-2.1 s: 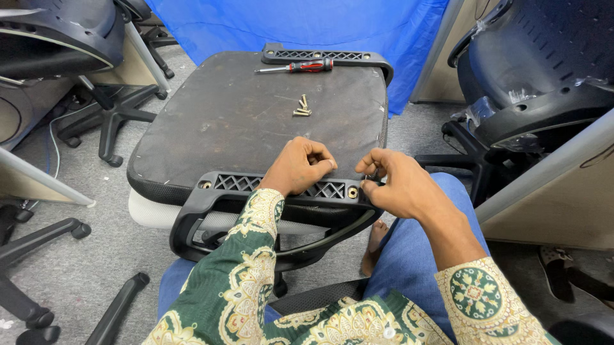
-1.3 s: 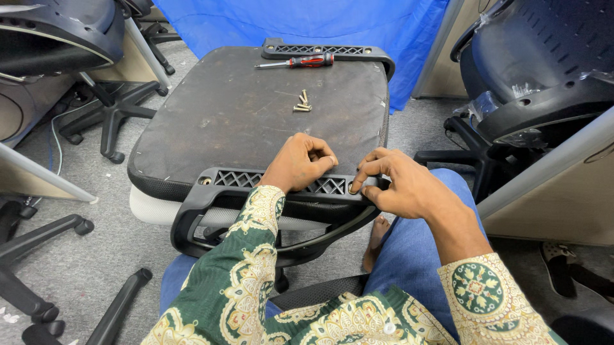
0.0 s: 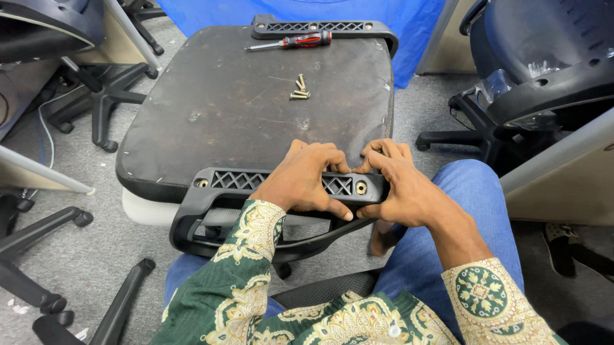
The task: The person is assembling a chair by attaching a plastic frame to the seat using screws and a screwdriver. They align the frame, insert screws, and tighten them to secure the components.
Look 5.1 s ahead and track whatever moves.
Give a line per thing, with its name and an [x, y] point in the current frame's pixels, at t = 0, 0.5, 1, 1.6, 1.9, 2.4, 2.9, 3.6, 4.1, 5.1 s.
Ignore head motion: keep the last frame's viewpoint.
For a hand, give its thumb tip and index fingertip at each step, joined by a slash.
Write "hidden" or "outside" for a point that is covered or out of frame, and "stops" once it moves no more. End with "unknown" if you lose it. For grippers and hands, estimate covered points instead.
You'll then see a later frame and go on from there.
black plastic armrest frame: [280, 186] [279, 186] [279, 187] [281, 187] [280, 188] [282, 189] [282, 188] [276, 199] stops
brass-colored screw: [298, 98] [298, 98] [298, 98] [298, 98] [298, 98] [298, 98] [298, 98] [298, 98] [288, 110] [338, 115]
left hand: [348, 222]/[340, 179] [349, 221]/[340, 179] [349, 223]/[342, 178] [351, 219]/[340, 180] [352, 222]/[342, 182] [354, 218]/[343, 181] [356, 225]/[343, 182] [335, 162]/[326, 147] [304, 124]/[295, 108] [337, 121]/[335, 120]
right hand: [364, 217]/[361, 166] [366, 217]/[360, 176] [371, 216]/[367, 177] [373, 215]/[366, 174] [375, 215]/[368, 175] [375, 216]/[369, 176] [370, 222]/[367, 178] [350, 169]/[355, 150] [320, 138]/[324, 124] [342, 126]/[342, 122]

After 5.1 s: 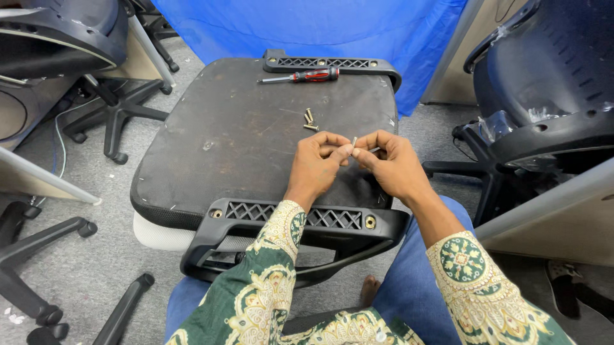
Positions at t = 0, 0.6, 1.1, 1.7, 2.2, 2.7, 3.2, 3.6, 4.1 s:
brass-colored screw: [353, 143] [377, 177] [374, 192] [382, 213] stops
left hand: [349, 147]/[348, 145] [365, 169]/[368, 167] [372, 195]/[370, 190] [375, 244]/[370, 202] stops
right hand: [355, 151]/[355, 147] [381, 182]/[376, 165] [378, 189]/[368, 181] [382, 209]/[376, 207] [382, 214]/[377, 210] [382, 219]/[377, 215] [378, 216]/[375, 211] [381, 212]/[375, 210] [378, 213]/[380, 214]

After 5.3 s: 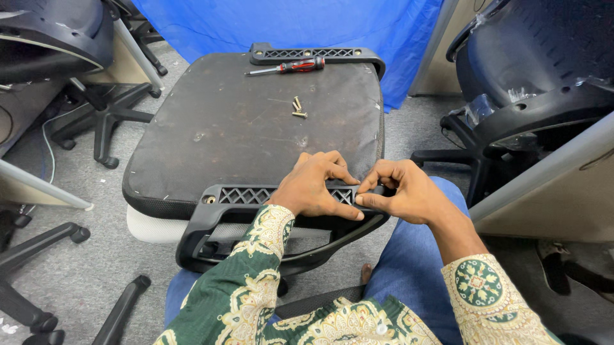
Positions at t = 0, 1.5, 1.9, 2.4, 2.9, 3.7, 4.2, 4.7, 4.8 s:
black plastic armrest frame: [283, 200] [284, 199] [284, 197] [281, 195] [280, 191] [282, 188] [280, 190] [284, 187] [284, 186]
brass-colored screw: [359, 199] [360, 198] [358, 195] [351, 194] [350, 188] stops
left hand: [358, 220]/[352, 185] [360, 223]/[353, 189] [360, 217]/[353, 182] [355, 217]/[347, 177] [302, 220]/[297, 175] [296, 217]/[293, 173] [282, 208]/[275, 175] [288, 210]/[281, 174] [290, 208]/[281, 172]
right hand: [360, 203]/[364, 196] [364, 203]/[364, 197] [364, 197]/[366, 191] [359, 197]/[355, 180] [354, 211]/[350, 176] [355, 209]/[351, 176] [353, 214]/[346, 178] [359, 208]/[354, 164] [365, 209]/[361, 155]

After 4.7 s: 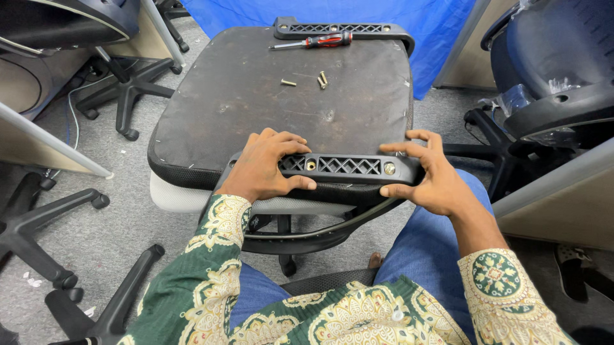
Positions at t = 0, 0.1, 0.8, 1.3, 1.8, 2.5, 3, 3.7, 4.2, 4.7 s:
black plastic armrest frame: [310, 168] [310, 167] [312, 167] [311, 167] [305, 153] [312, 154] [320, 156] stops
black chair seat: [292, 102] [292, 102] [292, 102] [291, 102] [282, 94] stops
left hand: [314, 191]/[309, 155] [316, 189]/[309, 152] [188, 140]/[161, 140] [193, 142]/[164, 139] [189, 134]/[153, 131] [166, 145]/[143, 148] [182, 149]/[150, 188] [189, 148]/[179, 176] [184, 151]/[176, 178] [331, 170]/[308, 130]
right hand: [385, 196]/[384, 150] [391, 197]/[391, 141] [391, 195]/[390, 143] [389, 194]/[387, 144] [379, 176]/[378, 129] [385, 173]/[386, 130] [390, 173]/[393, 130] [389, 169]/[393, 125] stops

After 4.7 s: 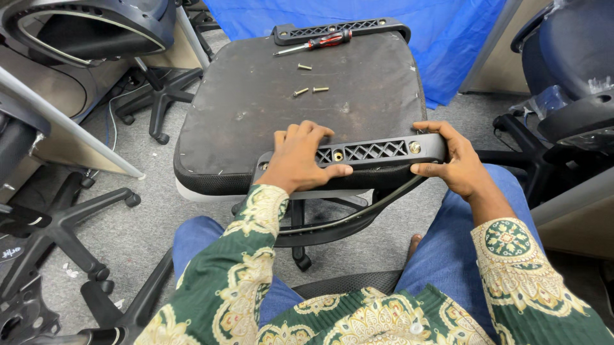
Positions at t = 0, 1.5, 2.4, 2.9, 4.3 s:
left hand: [351, 174]/[329, 135] [393, 183]/[389, 145] [334, 184]/[326, 147] [324, 190]/[321, 142] [296, 189]/[281, 159]
right hand: [412, 172]/[414, 128] [404, 182]/[405, 142] [387, 179]/[390, 146] [389, 181]/[390, 148] [298, 192]/[290, 156]

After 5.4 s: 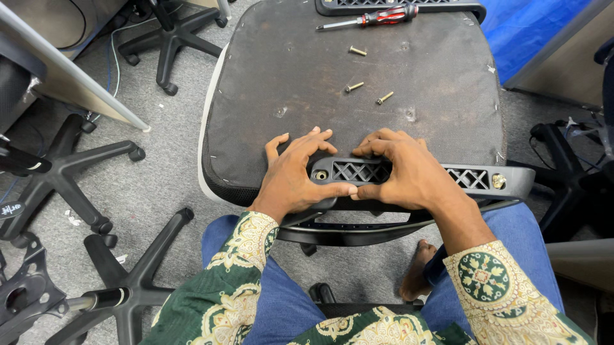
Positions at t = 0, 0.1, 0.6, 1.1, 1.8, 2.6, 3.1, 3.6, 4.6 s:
left hand: [353, 195]/[332, 154] [353, 194]/[331, 156] [353, 203]/[333, 151] [351, 202]/[331, 158] [351, 208]/[332, 166] [349, 201]/[332, 154] [351, 203]/[331, 145] [357, 204]/[339, 156] [357, 204]/[338, 150]
right hand: [356, 197]/[357, 157] [355, 197]/[359, 157] [360, 195]/[363, 158] [361, 196]/[364, 161] [362, 204]/[362, 167] [358, 194]/[363, 160] [361, 197]/[360, 163] [367, 199]/[365, 164] [368, 198]/[368, 165]

